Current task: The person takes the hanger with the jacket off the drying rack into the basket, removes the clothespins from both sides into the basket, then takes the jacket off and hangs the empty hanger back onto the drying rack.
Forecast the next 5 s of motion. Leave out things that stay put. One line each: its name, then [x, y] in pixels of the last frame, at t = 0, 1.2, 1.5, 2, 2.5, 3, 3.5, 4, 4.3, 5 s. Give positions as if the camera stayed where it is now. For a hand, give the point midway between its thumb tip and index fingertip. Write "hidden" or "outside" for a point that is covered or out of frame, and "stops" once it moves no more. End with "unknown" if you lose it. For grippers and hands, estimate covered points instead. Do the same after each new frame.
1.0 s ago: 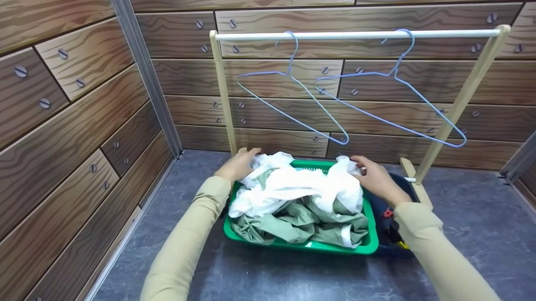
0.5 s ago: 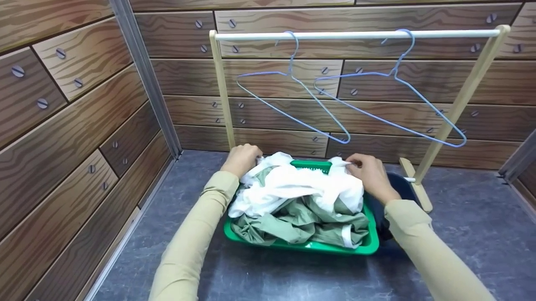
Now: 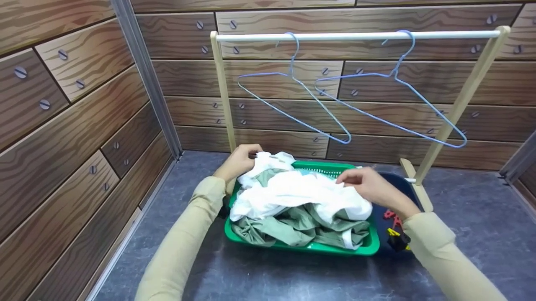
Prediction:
left hand: [271, 165] [271, 158] [281, 160] [278, 157] [269, 180] [281, 222] [277, 209] [290, 178] [288, 192] [286, 188]
right hand: [345, 190] [335, 209] [339, 209] [356, 207] [353, 210] [355, 213] [353, 199] [341, 183] [336, 192] [343, 192]

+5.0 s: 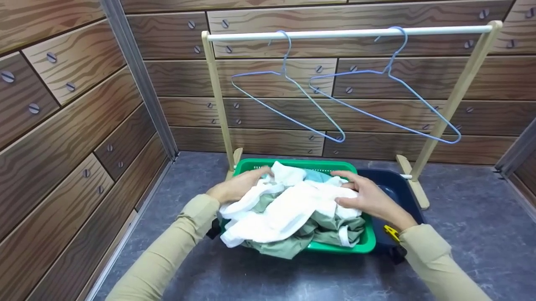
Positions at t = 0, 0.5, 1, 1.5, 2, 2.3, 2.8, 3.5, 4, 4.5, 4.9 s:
green and white jacket: [293, 210] [293, 210] [294, 210] [293, 208] [294, 213] [297, 213] [296, 215] [295, 190] [294, 198] [296, 204] [297, 203]
left hand: [281, 187] [273, 188] [263, 193] [261, 187] [261, 226] [273, 242] [273, 240] [271, 186] [271, 203] [279, 221] [283, 225]
right hand: [338, 190] [343, 189] [342, 189] [346, 183] [344, 207] [341, 218] [339, 220] [342, 184] [341, 194] [340, 206] [344, 211]

